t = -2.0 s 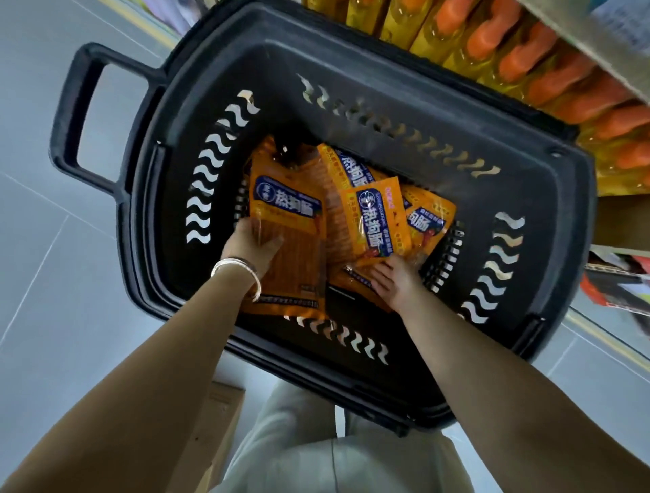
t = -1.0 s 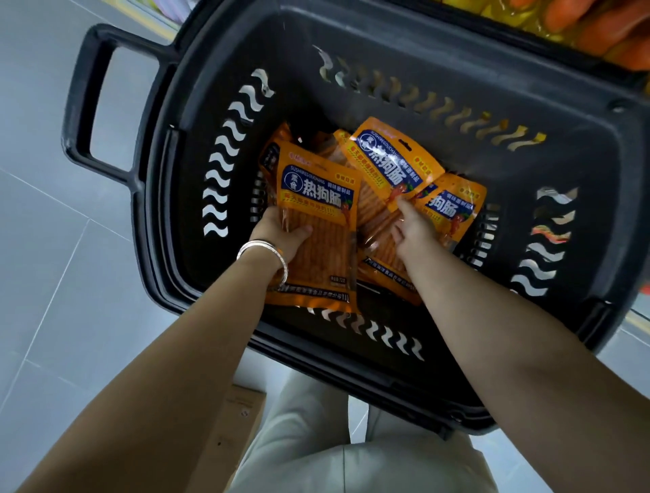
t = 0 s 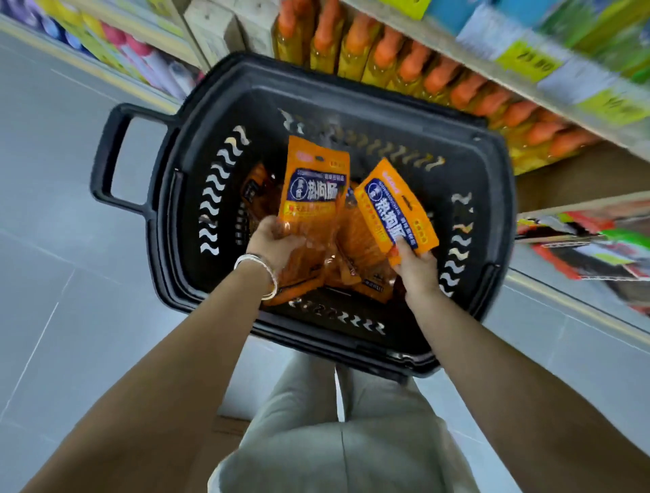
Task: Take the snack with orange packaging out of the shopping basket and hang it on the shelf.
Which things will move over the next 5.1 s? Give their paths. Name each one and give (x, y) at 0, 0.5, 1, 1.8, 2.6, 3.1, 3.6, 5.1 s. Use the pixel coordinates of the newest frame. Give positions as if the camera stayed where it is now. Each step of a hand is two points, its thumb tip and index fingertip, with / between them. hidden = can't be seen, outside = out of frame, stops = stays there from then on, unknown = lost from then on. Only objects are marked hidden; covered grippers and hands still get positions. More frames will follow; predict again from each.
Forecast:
orange snack packet: (310, 219) (550, 274) hidden hidden hidden hidden hidden hidden
orange snack packet: (378, 222) outside hidden hidden hidden hidden hidden hidden
left hand: (305, 237)/(295, 224) (526, 253)/(526, 248) unknown
right hand: (395, 236)/(395, 234) outside unknown

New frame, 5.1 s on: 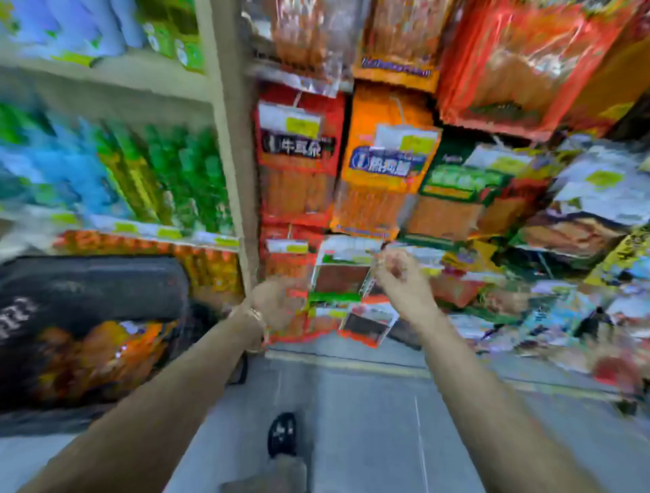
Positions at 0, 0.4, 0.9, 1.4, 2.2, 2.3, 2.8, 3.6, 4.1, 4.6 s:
orange snack packet: hidden (147, 361) (147, 361) (147, 361) (128, 331) (112, 344) (85, 365) (37, 318) (168, 239) (300, 72)
orange snack packet: hidden hidden hidden hidden hidden hidden (188, 359) (162, 315) (290, 258) (455, 102)
left hand: (300, 304)/(301, 288) outside (10, 414)/(24, 411) (72, 354)/(77, 359) (79, 334)/(80, 339) (87, 327)/(90, 342) (76, 352)/(70, 364) (26, 308)/(36, 319) (156, 241)/(161, 240) (275, 14)/(277, 38)
right hand: (376, 268)/(375, 258) outside (117, 367)/(120, 365) (146, 349)/(145, 351) (153, 313)/(146, 314) (143, 316)/(139, 315) (167, 345)/(190, 359) (139, 305)/(150, 312) (298, 241)/(286, 246) (527, 29)/(501, 62)

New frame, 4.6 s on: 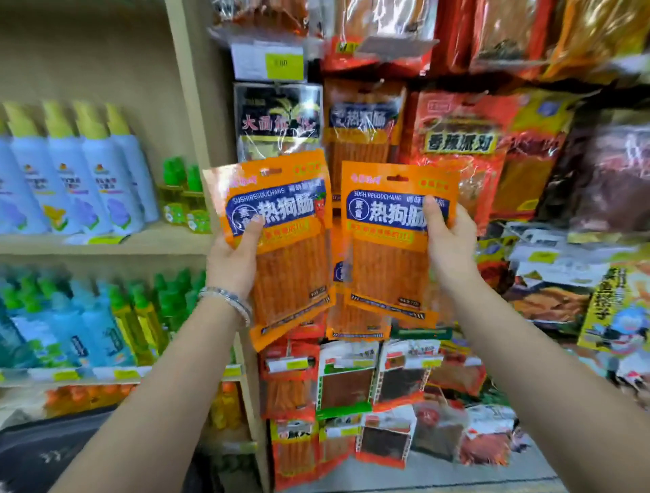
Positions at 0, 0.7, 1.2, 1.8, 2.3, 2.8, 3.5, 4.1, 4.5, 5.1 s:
orange snack packet: (279, 247) (299, 177) (322, 158) (389, 150) (378, 154) (371, 150) (353, 138) (347, 164) hidden hidden
orange snack packet: (396, 242) (378, 158) (389, 152) (340, 193) hidden hidden hidden hidden hidden hidden
left hand: (257, 213)/(261, 226) (280, 134)/(275, 137) (310, 125)/(306, 126) (355, 115)/(333, 59) (373, 111)/(351, 50) (363, 189)/(349, 141) (354, 186)/(337, 158) (319, 342)/(327, 330) outside outside
right hand: (427, 196)/(418, 214) (399, 105)/(392, 111) (409, 116)/(420, 103) (425, 90)/(424, 116) (412, 91)/(409, 116) (393, 159)/(404, 130) (376, 164)/(370, 139) (373, 311)/(371, 303) outside outside

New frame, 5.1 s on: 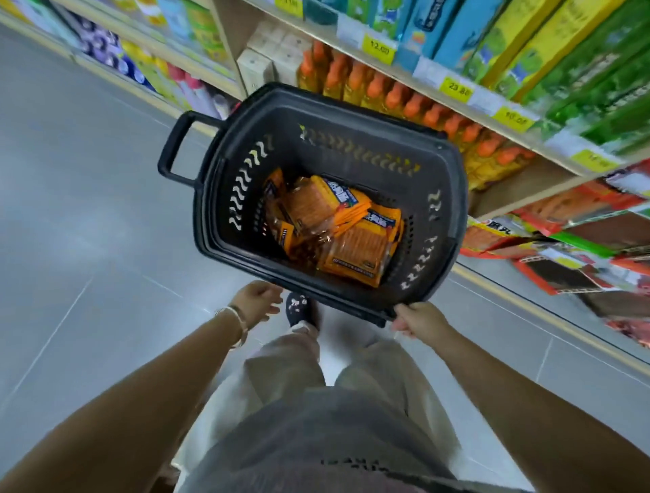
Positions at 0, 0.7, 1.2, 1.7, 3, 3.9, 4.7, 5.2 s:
orange snack packet: hidden (294, 233) (298, 228) (312, 197) (268, 222) (285, 209) outside hidden
orange snack packet: (357, 249) (357, 249) (357, 249) hidden (359, 240) (382, 214) outside hidden
left hand: (274, 290)/(283, 291) (270, 221)/(274, 219) (262, 222)/(267, 215) (301, 204)/(303, 214) (249, 218)/(253, 226) (273, 194)/(270, 204) outside unknown
right hand: (394, 310)/(393, 328) (298, 230)/(301, 235) (298, 224)/(298, 227) (350, 209)/(342, 214) (336, 221)/(336, 225) (377, 209)/(374, 209) outside unknown

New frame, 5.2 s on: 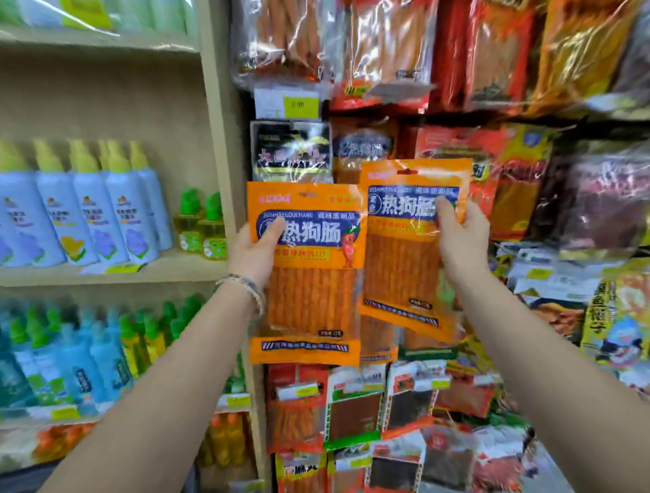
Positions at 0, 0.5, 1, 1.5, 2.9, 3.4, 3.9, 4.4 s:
orange snack packet: (307, 272) (328, 222) (350, 217) (391, 187) (358, 176) (359, 175) hidden hidden
orange snack packet: (413, 247) (393, 190) (403, 176) (345, 230) hidden hidden hidden hidden
left hand: (281, 217)/(281, 225) (305, 167)/(305, 172) (328, 170)/(328, 175) (365, 139)/(349, 95) (355, 207)/(345, 170) (365, 238)/(368, 216) outside outside
right hand: (440, 199)/(432, 215) (411, 143)/(407, 147) (415, 161)/(433, 160) (414, 128)/(412, 136) (382, 184)/(370, 158) (385, 219)/(385, 212) outside outside

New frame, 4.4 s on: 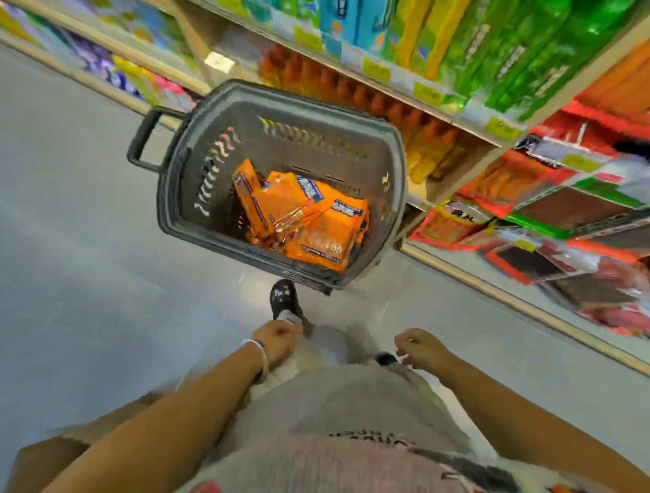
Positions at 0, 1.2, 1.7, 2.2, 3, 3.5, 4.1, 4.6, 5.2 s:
orange snack packet: (287, 203) (283, 194) (308, 205) (250, 206) (253, 207) (273, 162) (578, 216) outside hidden
orange snack packet: hidden hidden (272, 179) (296, 189) (317, 204) (370, 186) outside hidden hidden
left hand: (291, 334)/(299, 336) (256, 213)/(261, 215) (253, 204)/(255, 204) (248, 200)/(237, 201) (253, 201)/(245, 201) (268, 174)/(268, 165) (584, 169)/(539, 157) unknown
right hand: (397, 344)/(398, 351) (294, 198)/(297, 208) (328, 206)/(332, 207) (301, 203)/(303, 207) (326, 223)/(328, 223) (378, 212)/(372, 226) outside unknown

